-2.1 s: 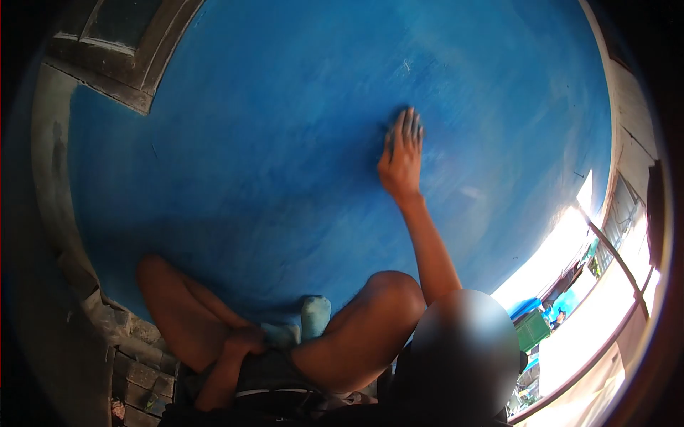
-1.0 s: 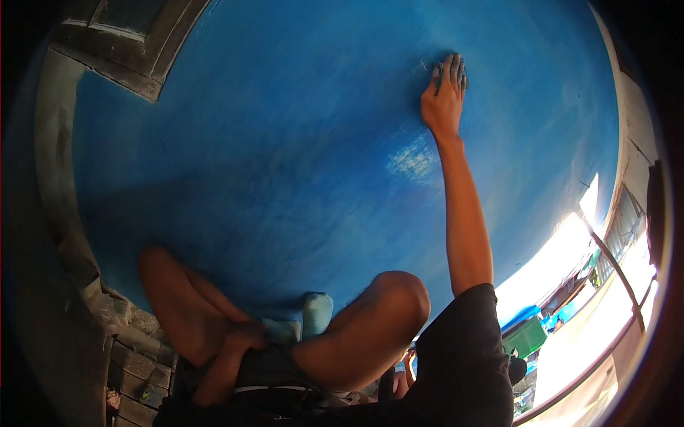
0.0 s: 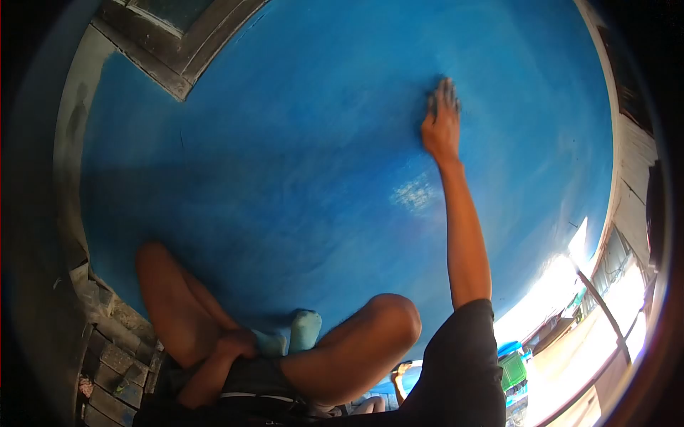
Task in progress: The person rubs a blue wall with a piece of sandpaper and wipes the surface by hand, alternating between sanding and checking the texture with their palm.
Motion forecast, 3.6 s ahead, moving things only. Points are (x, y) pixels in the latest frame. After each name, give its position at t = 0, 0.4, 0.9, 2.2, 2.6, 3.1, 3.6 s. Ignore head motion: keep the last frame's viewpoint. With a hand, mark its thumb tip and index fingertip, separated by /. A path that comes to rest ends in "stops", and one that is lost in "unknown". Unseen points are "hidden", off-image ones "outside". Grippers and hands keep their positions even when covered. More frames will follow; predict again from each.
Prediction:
small blue-gray piece of sandpaper: (442, 100) (375, 165) (369, 189) (390, 197) (414, 211) (420, 224) (432, 240)
right hand: (427, 103)/(437, 77) (373, 184)/(362, 155) (369, 207)/(357, 180) (385, 215)/(375, 193) (400, 221)/(412, 200) (405, 232)/(417, 213) (417, 243)/(432, 227)

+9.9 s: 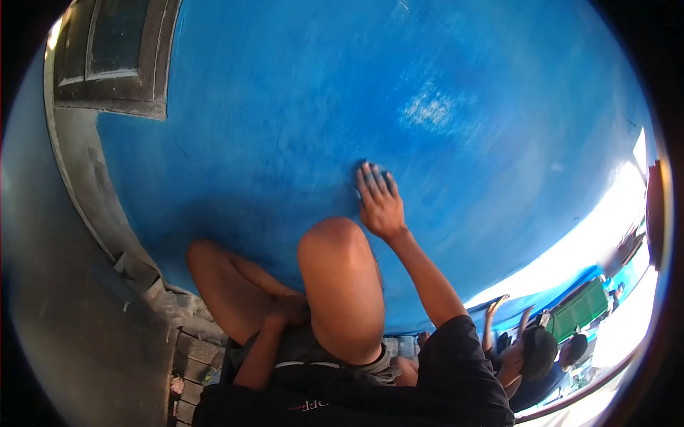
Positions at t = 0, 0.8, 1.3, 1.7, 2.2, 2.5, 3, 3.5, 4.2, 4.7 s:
small blue-gray piece of sandpaper: (372, 181) (385, 115) (377, 73) (386, 30) (357, 47) (317, 104) (332, 73) (312, 104) (313, 95) (407, 78)
right hand: (365, 190)/(364, 164) (372, 139)/(372, 107) (358, 93)/(363, 62) (363, 43)/(372, 13) (341, 75)/(336, 42) (316, 116)/(308, 85) (321, 93)/(322, 61) (320, 124)/(298, 92) (319, 121)/(300, 88) (415, 104)/(394, 70)

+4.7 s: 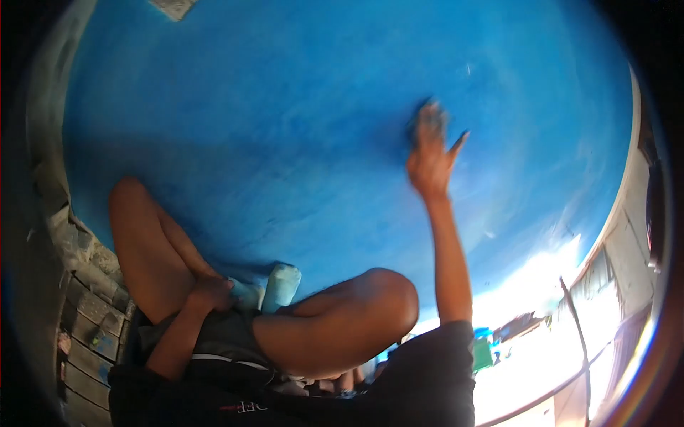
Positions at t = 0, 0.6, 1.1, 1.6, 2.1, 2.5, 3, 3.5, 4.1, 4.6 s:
small blue-gray piece of sandpaper: (429, 122) (464, 147) (425, 182) (316, 268) (242, 270) (241, 277) (239, 278) (244, 209) (435, 147) (450, 159)
left hand: (240, 301)/(226, 291) (241, 299)/(228, 288) (245, 297)/(235, 282) (302, 294)/(297, 259) (248, 269)/(237, 268) (248, 276)/(237, 276) (245, 280)/(234, 278) (254, 217)/(246, 213) (423, 171)/(433, 159) (425, 199)/(448, 166)
right hand: (419, 144)/(423, 110) (434, 158)/(444, 128) (421, 193)/(430, 168) (341, 266)/(335, 268) (431, 155)/(458, 134) (443, 146)/(471, 132) (427, 144)/(456, 126) (471, 162)/(499, 152) (363, 273)/(368, 264) (277, 312)/(280, 307)

